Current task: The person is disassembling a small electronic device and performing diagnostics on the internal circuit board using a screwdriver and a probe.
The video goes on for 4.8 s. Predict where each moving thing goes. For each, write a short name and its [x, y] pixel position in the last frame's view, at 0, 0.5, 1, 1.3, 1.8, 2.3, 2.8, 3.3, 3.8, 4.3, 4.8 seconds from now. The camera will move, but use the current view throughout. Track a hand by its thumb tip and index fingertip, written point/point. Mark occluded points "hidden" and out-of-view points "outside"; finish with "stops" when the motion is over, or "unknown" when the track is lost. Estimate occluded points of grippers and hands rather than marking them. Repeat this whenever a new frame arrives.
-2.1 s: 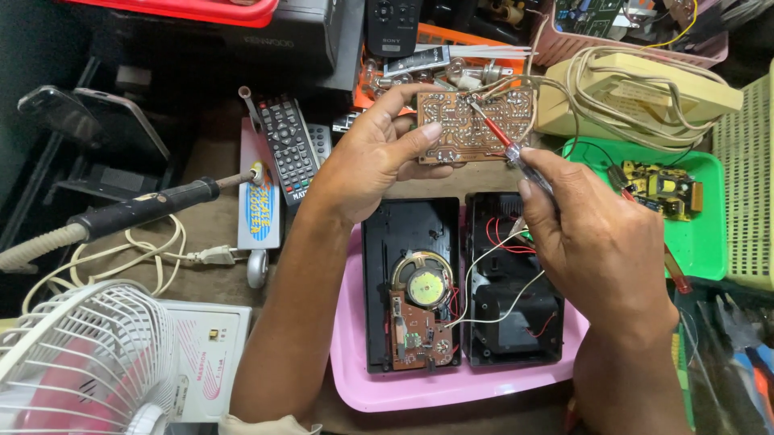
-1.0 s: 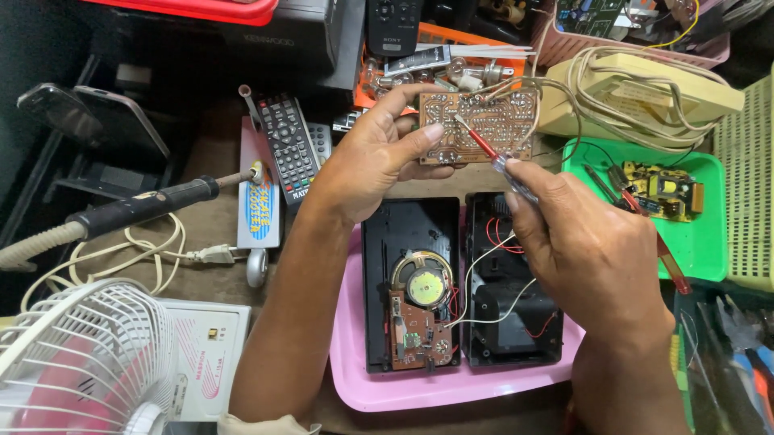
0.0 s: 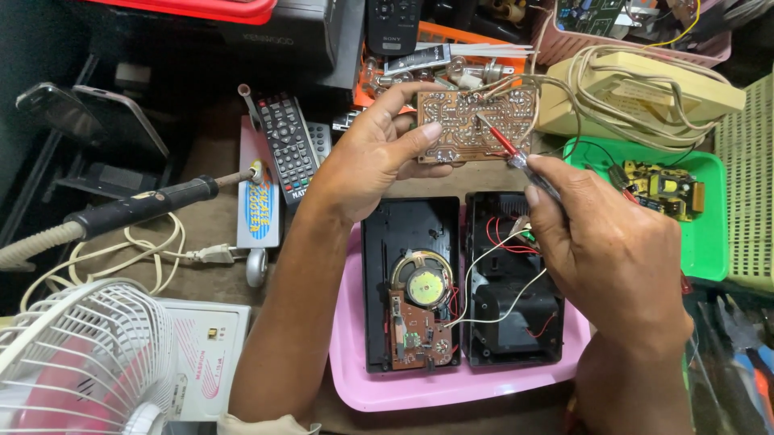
green circuit board with brown underside: [474, 126] [473, 125] [473, 124] [473, 126] [474, 127] [470, 123] [475, 127] [483, 151] [487, 135] [453, 94] [450, 93]
red screwdriver with clear handle: [525, 168] [532, 166] [532, 166] [509, 168] [500, 168] [538, 129] [524, 125] [556, 110] [570, 98] [546, 146] [523, 167]
left hand: [439, 127]/[447, 93] [438, 126]/[446, 92] [437, 127]/[444, 92] [438, 129]/[444, 93] [440, 130]/[446, 94] [434, 126]/[441, 90] [441, 128]/[449, 92] [428, 95]/[450, 79] [467, 152]/[466, 155] [424, 104]/[436, 87] [416, 97]/[405, 87]
right hand: [533, 190]/[536, 160] [542, 187]/[544, 155] [540, 186]/[544, 157] [515, 191]/[518, 162] [506, 193]/[507, 163] [545, 172]/[528, 147] [507, 172]/[511, 144] [539, 144]/[535, 134] [547, 139]/[546, 117] [545, 177]/[568, 147] [524, 188]/[534, 165]

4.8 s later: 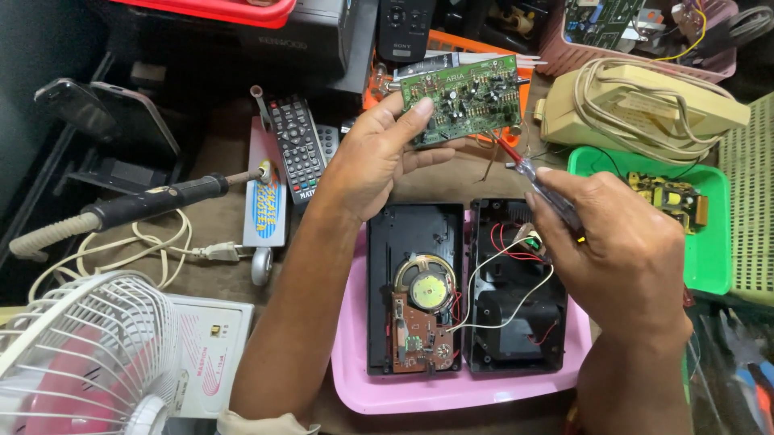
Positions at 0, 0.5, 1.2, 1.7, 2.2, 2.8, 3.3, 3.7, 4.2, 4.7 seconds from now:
green circuit board with brown underside: [461, 101] [462, 101] [462, 110] [447, 131] [435, 151] [468, 108] [476, 117] [478, 118] [485, 112] [487, 105]
red screwdriver with clear handle: [532, 176] [524, 174] [523, 178] [530, 181] [531, 181] [537, 179] [542, 193] [540, 205] [538, 208] [532, 204]
left hand: [429, 104]/[416, 94] [429, 103]/[433, 96] [427, 102]/[446, 91] unknown
right hand: [532, 196]/[543, 175] [523, 196]/[535, 172] [518, 200]/[525, 174] [514, 201]/[527, 171] [527, 202]/[531, 173] [531, 209]/[533, 175] [540, 224]/[540, 190] [538, 233]/[543, 200] [537, 224]/[546, 195] [530, 225]/[543, 194]

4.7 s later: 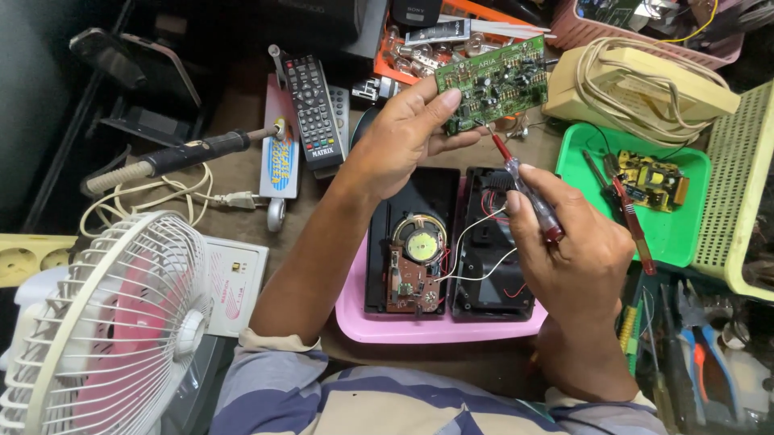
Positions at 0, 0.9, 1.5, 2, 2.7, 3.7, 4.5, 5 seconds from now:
left hand: [457, 95]/[462, 106] [463, 103]/[469, 83] [468, 106]/[465, 97] [470, 107]/[466, 99] [472, 109]/[469, 100] [474, 111]/[469, 101] [467, 107]/[468, 99] [462, 103]/[468, 87]

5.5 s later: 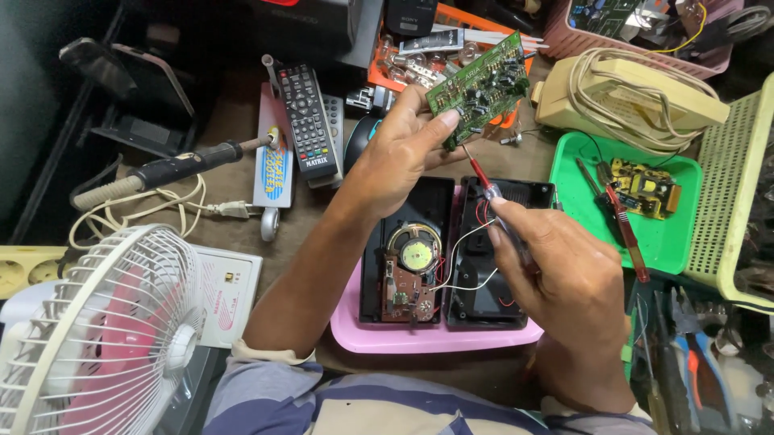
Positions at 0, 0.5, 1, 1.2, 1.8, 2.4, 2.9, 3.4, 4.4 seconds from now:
green circuit board with brown underside: [478, 91] [480, 92] [482, 94] [479, 94] [479, 93] [482, 96] [488, 98] stops
red screwdriver with clear handle: [497, 203] [491, 202] [490, 199] [489, 199] [494, 198] [538, 190] [535, 188] [533, 186] [522, 191]
right hand: [494, 230]/[498, 205] [489, 229]/[492, 202] [488, 227]/[490, 201] [488, 230]/[486, 202] [528, 235]/[485, 210] [533, 224]/[537, 192] [531, 218]/[542, 179] [529, 217]/[541, 180] [509, 224]/[521, 187]

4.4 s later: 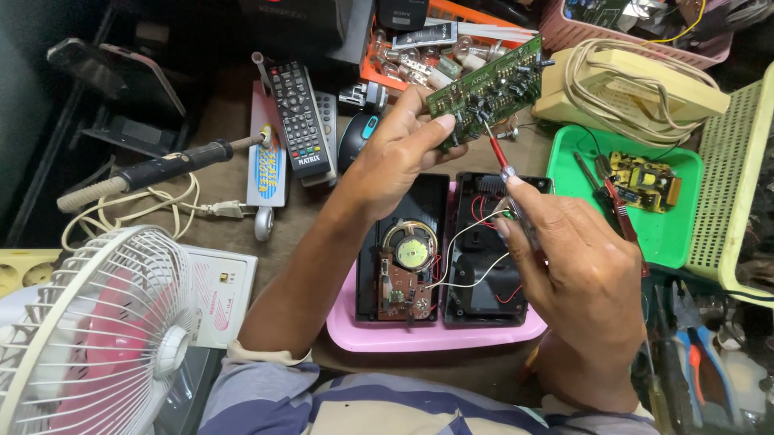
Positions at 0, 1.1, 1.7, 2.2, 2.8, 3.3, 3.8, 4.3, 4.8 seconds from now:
green circuit board with brown underside: [485, 93] [489, 95] [489, 98] [490, 99] [488, 99] [486, 103] [490, 104] [495, 108] [496, 108]
red screwdriver with clear handle: [514, 185] [522, 183] [532, 181] [536, 179] [549, 189] [546, 190] [547, 185] [529, 184] [520, 185]
right hand: [502, 220]/[513, 181] [518, 217]/[526, 178] [532, 211]/[540, 178] [537, 206]/[546, 177] [550, 214]/[559, 183] [543, 217]/[554, 184] [545, 214]/[561, 184] [525, 211]/[536, 179] [513, 215]/[525, 181]

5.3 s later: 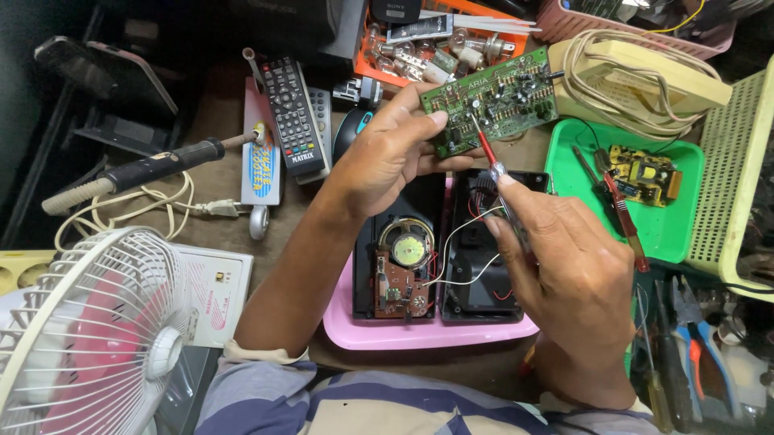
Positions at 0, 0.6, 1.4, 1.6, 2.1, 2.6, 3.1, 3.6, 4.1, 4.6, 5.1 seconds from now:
green circuit board with brown underside: [489, 103] [488, 102] [486, 115] [488, 113] [487, 116] [490, 122] [483, 115] [488, 119] [489, 126] [486, 125] [484, 129]
red screwdriver with clear handle: [503, 185] [521, 183] [591, 141] [588, 140] [571, 158] [598, 174] [655, 213] [604, 233] [604, 229] [569, 231] [563, 224]
left hand: [441, 116]/[450, 90] [443, 114]/[458, 91] [430, 96]/[457, 98] [427, 94]/[450, 95] [426, 92]/[429, 75] [445, 106]/[440, 83] [438, 99]/[453, 89] [441, 107]/[460, 72] [442, 113]/[463, 79] [439, 114]/[455, 75] [440, 118]/[431, 79]
right hand: [492, 219]/[505, 182] [519, 218]/[529, 185] [576, 161]/[586, 134] [574, 162]/[582, 136] [556, 179]/[565, 154] [582, 200]/[597, 167] [651, 238]/[683, 203] [600, 258]/[616, 223] [603, 258]/[615, 219] [563, 262]/[577, 226] [558, 256]/[569, 220]

